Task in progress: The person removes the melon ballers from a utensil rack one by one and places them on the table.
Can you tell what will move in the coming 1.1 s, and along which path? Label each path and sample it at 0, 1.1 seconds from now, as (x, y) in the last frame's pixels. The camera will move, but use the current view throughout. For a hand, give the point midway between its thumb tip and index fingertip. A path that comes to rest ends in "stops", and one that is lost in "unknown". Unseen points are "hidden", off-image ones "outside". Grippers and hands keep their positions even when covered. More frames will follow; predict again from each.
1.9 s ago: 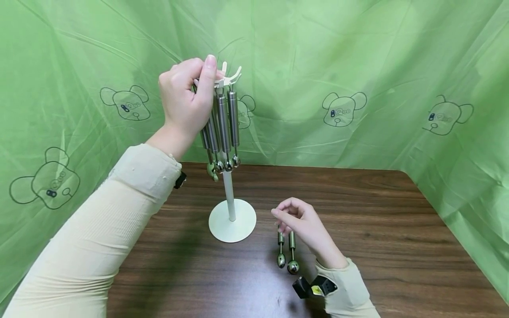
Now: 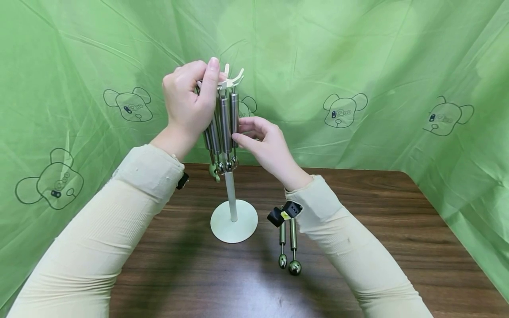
steel melon baller with oval scoop: (235, 128) (248, 119)
right hand: (231, 129) (242, 122)

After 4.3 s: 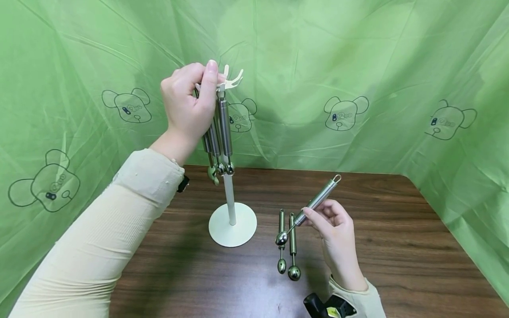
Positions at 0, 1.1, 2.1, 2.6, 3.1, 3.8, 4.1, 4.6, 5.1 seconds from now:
steel melon baller with oval scoop: (309, 208) (306, 208) (291, 215) (287, 217) (286, 218) (285, 219) (286, 219) (285, 220) (283, 224)
right hand: (308, 210) (305, 209) (290, 215) (286, 217) (286, 218) (285, 219) (285, 219) (284, 220) (282, 221)

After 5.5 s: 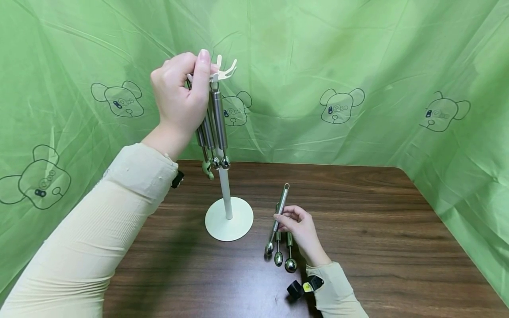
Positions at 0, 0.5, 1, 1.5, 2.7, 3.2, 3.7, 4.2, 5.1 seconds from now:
steel melon baller with oval scoop: (278, 220) (275, 225) (269, 231) (275, 230) (299, 231) (305, 233) (301, 238) stops
right hand: (276, 216) (272, 221) (266, 226) (272, 226) (296, 225) (302, 228) (298, 235) (298, 232) (300, 221)

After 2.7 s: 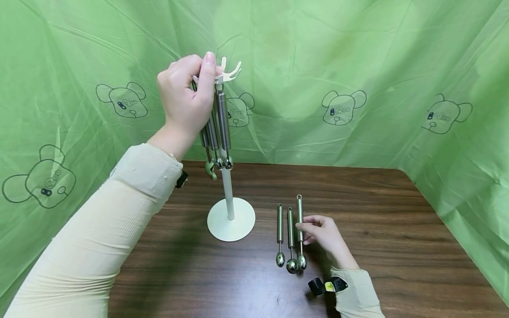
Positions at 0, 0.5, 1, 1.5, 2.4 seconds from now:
steel melon baller with oval scoop: (301, 231) (307, 233) (303, 239) stops

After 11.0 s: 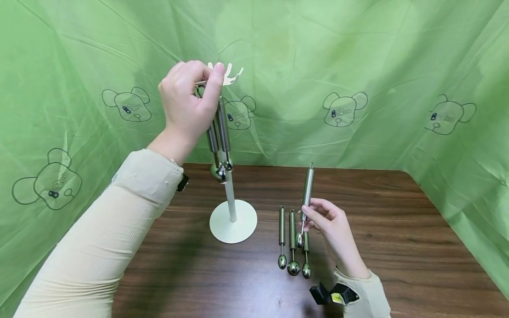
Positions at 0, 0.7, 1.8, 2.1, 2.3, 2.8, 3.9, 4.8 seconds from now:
steel melon baller with narrow oval scoop: (306, 204) (304, 207) (300, 223) (304, 226) (309, 232) (316, 240) (317, 247) (317, 249)
right hand: (303, 207) (302, 210) (298, 224) (304, 227) (309, 229) (316, 236) (316, 244) (318, 235)

